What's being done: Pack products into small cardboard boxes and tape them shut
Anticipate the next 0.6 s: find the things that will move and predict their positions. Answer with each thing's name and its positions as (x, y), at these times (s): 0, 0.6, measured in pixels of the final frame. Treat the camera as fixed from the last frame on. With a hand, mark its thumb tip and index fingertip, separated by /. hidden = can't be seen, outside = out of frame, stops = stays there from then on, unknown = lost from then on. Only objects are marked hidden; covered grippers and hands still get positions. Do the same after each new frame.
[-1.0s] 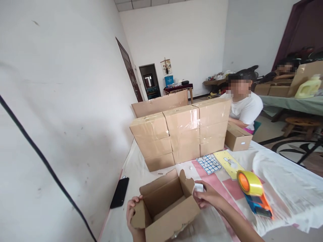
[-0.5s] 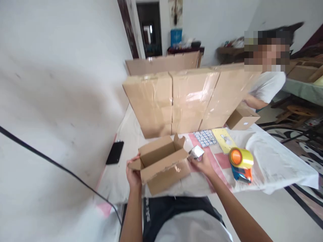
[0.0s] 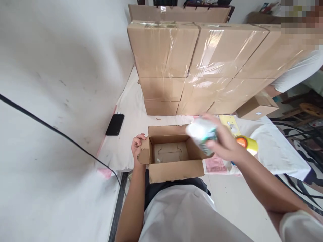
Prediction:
white and green product carton: (202, 136) (162, 153)
right hand: (201, 140)/(196, 118) (167, 160)/(162, 155)

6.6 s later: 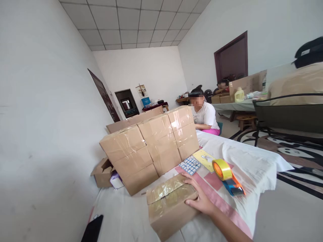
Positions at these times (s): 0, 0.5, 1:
right hand: (186, 202)/(183, 183) (186, 206)/(183, 183) (189, 211)/(183, 184)

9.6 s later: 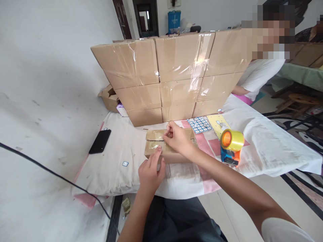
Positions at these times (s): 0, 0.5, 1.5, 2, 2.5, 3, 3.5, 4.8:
small cardboard box: (169, 147) (170, 146) (167, 148) (167, 147) (167, 147) (167, 147) (161, 150) (162, 147)
small white label sticker: (220, 111) (220, 111) (220, 111) (220, 111) (222, 111) (224, 110) (198, 156) (193, 157)
right hand: (166, 137)/(168, 133) (174, 126)/(176, 119) (221, 123)/(217, 123) (220, 117)/(221, 116) (223, 111)/(222, 111) (224, 110)/(225, 111) (200, 157)/(198, 161) (193, 166)/(192, 152)

